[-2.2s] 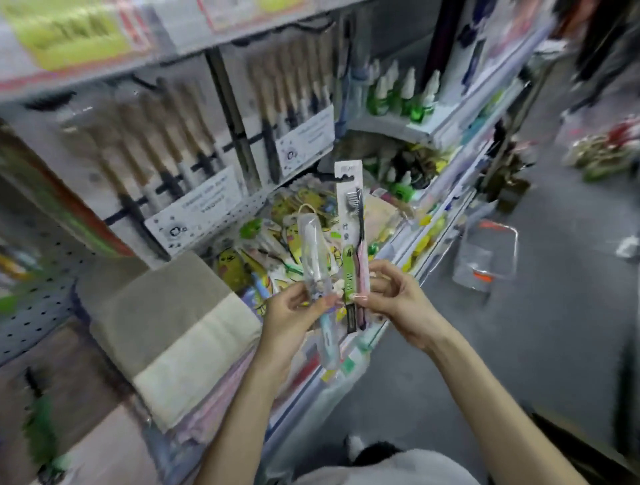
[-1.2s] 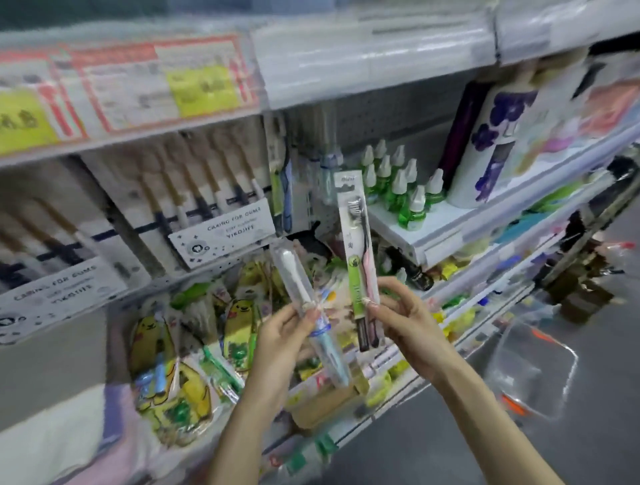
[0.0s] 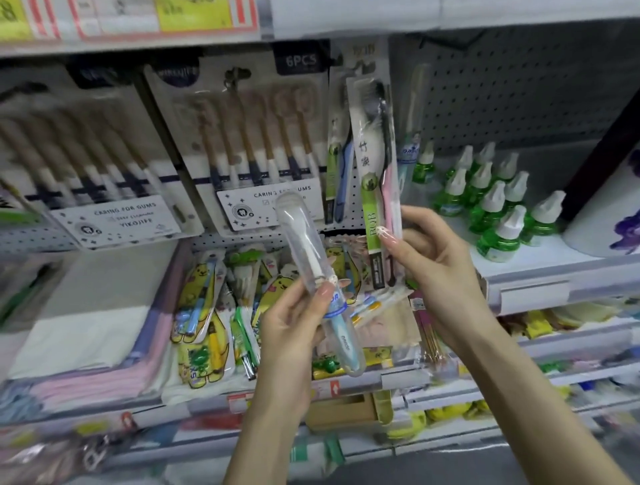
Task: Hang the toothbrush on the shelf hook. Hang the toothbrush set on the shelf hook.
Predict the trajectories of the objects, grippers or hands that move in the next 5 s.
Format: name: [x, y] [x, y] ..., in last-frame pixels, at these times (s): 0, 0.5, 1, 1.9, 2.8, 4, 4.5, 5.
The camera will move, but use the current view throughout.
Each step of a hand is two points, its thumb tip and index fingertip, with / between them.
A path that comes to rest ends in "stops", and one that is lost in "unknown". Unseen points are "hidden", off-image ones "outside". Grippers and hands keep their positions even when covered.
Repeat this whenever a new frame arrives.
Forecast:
pink and black toothbrush in card pack: [376, 170] [361, 169] [347, 147] [339, 146] stops
light blue toothbrush in clear case: [320, 284] [286, 297] [277, 300] [475, 188] [463, 170] [407, 143] stops
green All-fix three-toothbrush pack: [378, 303] [378, 303] [378, 303] [378, 303] [378, 303] [378, 303] [361, 303] [401, 299]
left hand: [334, 292]/[336, 268] [302, 305]/[308, 283] [288, 303]/[293, 284] [437, 246]/[414, 207] [419, 257]/[406, 234] [269, 310]/[273, 303] [260, 285]/[265, 285] [288, 276]/[295, 279]
right hand: [382, 236]/[378, 213] [361, 223]/[363, 214] [343, 197]/[344, 212] [445, 279]/[434, 258] [459, 227]/[445, 219] [388, 299]/[385, 307] [381, 288]/[382, 291] [419, 296]/[422, 299]

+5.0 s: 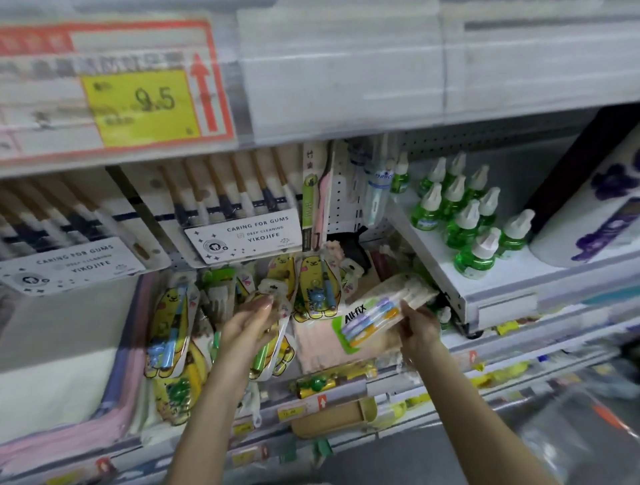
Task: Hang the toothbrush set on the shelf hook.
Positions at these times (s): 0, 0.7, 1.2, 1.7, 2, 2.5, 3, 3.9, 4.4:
green All-fix three-toothbrush pack: [382, 311] [330, 342] [298, 369] [283, 379] [267, 390] [246, 395] [222, 380] [203, 391] [143, 447]
bear-card pack with yellow child's toothbrush: [335, 379] [335, 379] [335, 379] [335, 379] [335, 379] [331, 370] [331, 360] [265, 387] [238, 397]
left hand: [269, 305]/[276, 306] [276, 331]/[280, 325] [301, 394]/[305, 382] [288, 417]/[292, 401] [274, 425]/[278, 412] [254, 429]/[259, 414] [232, 407]/[236, 394] [245, 420]/[241, 402] [209, 461]/[207, 433]
right hand: [398, 304]/[401, 307] [348, 324]/[344, 322] [313, 345]/[308, 336] [372, 339]/[371, 327] [382, 356]/[379, 344] [366, 362]/[368, 356] [339, 311]/[339, 309] [277, 340]/[279, 350] [254, 433]/[246, 401]

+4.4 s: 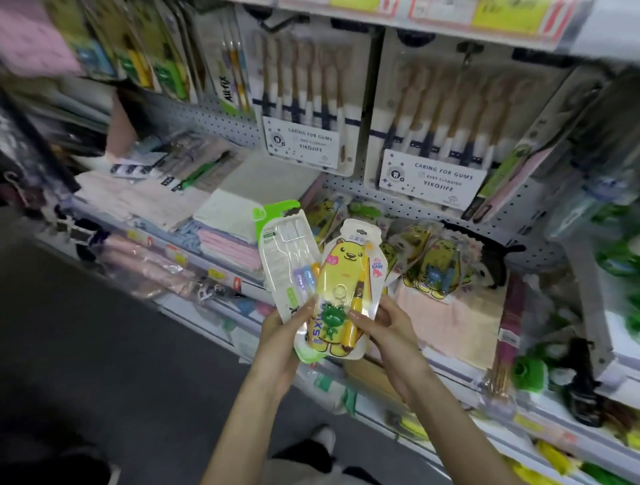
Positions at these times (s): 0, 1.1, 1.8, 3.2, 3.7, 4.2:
green All-fix three-toothbrush pack: [290, 268] [142, 245] [82, 83] [157, 65] [205, 67] [200, 53]
bear-card pack with yellow child's toothbrush: [346, 290] [226, 233] [188, 182] [238, 164] [232, 174] [213, 169]
left hand: [317, 306]/[320, 293] [167, 278]/[173, 265] [112, 155]/[113, 151] [171, 128]/[170, 126] [212, 104]/[215, 98] [195, 121]/[200, 131]
right hand: [349, 315]/[352, 294] [230, 269]/[232, 240] [173, 218]/[194, 202] [226, 189]/[230, 184] [215, 197]/[231, 186] [184, 195]/[210, 183]

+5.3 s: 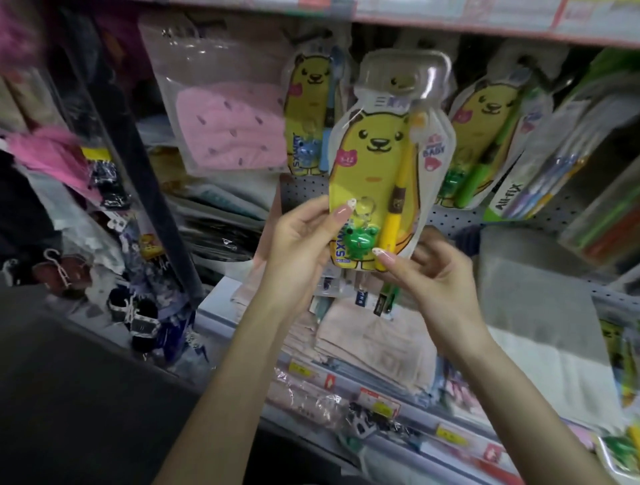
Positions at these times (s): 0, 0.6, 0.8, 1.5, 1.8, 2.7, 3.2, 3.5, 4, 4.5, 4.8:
bear-card pack with yellow child's toothbrush: [385, 165] [387, 148] [391, 147] [393, 148] [392, 141] [399, 134] stops
white Yikojife six-toothbrush pack: [335, 280] [335, 280] [335, 280] [335, 280] [335, 280] [335, 280] [314, 253] [306, 251] [335, 266] [381, 286] [403, 288]
left hand: [351, 208]/[363, 195] [346, 192]/[351, 172] [351, 190]/[366, 172] [356, 173]/[372, 166] [364, 151]/[375, 145] [284, 263]/[286, 259] [275, 260]/[281, 258] [273, 264]/[281, 261] [278, 261]/[289, 260] [321, 279]/[326, 273] [356, 295]/[366, 295]
right hand: [384, 256]/[384, 235] [381, 233]/[380, 210] [386, 233]/[386, 208] [384, 213]/[386, 202] [387, 186]/[388, 180] [371, 280]/[368, 281] [346, 271]/[340, 274] [322, 259]/[324, 256] [346, 283]/[361, 285] [403, 326]/[409, 318] [425, 341]/[428, 330]

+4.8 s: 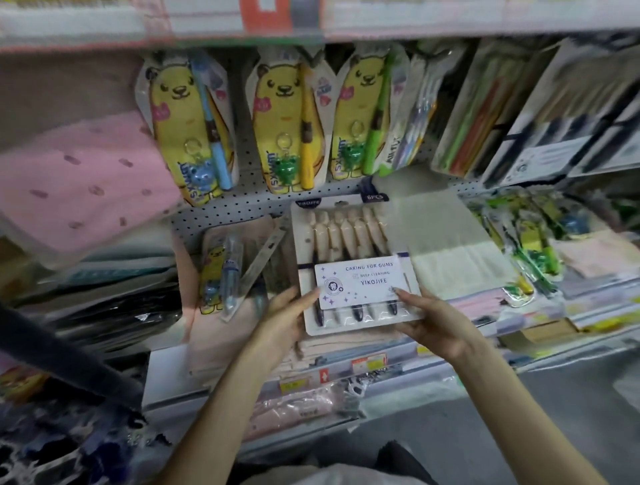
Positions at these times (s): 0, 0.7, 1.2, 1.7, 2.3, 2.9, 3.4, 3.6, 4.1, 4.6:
white Yikojife six-toothbrush pack: [355, 263] [476, 269] [537, 252] [639, 160] [639, 126] [577, 116] stops
left hand: [322, 293]/[326, 286] [451, 321]/[440, 305] [496, 312]/[484, 294] [561, 240]/[557, 220] [579, 201]/[566, 190] [513, 176]/[514, 172] [526, 202]/[508, 212] [542, 209]/[523, 222] [576, 250]/[551, 255] [576, 258]/[552, 263]
right hand: [392, 296]/[385, 285] [515, 319]/[494, 295] [565, 316]/[569, 301] [631, 232]/[633, 213] [624, 194]/[614, 174] [566, 179]/[567, 168] [578, 210]/[567, 207] [589, 230]/[575, 232] [577, 249]/[563, 250] [544, 244]/[539, 243]

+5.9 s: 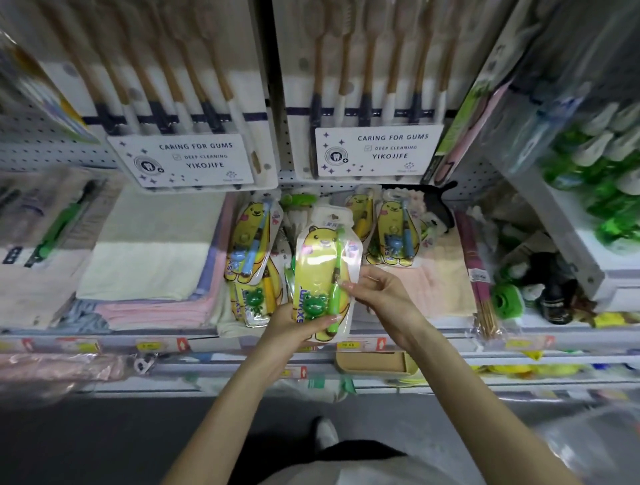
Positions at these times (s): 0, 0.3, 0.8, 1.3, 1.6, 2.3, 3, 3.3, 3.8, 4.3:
bear-card pack with green child's toothbrush: [324, 275] [299, 278] [275, 278] [308, 283] [309, 284] [147, 311] outside outside outside outside
bear-card pack with blue child's toothbrush: [395, 230] [395, 230] [394, 228] [415, 267] [391, 282] [223, 288] outside outside outside outside
left hand: [338, 317]/[327, 305] [319, 324]/[307, 312] [294, 326]/[288, 313] [331, 330]/[315, 317] [328, 325]/[313, 312] [175, 370]/[181, 341] outside outside outside outside
right hand: [342, 285]/[343, 277] [418, 255]/[425, 257] [398, 246]/[411, 256] [421, 296]/[434, 293] [403, 322]/[398, 301] [238, 367]/[234, 320] outside outside outside outside

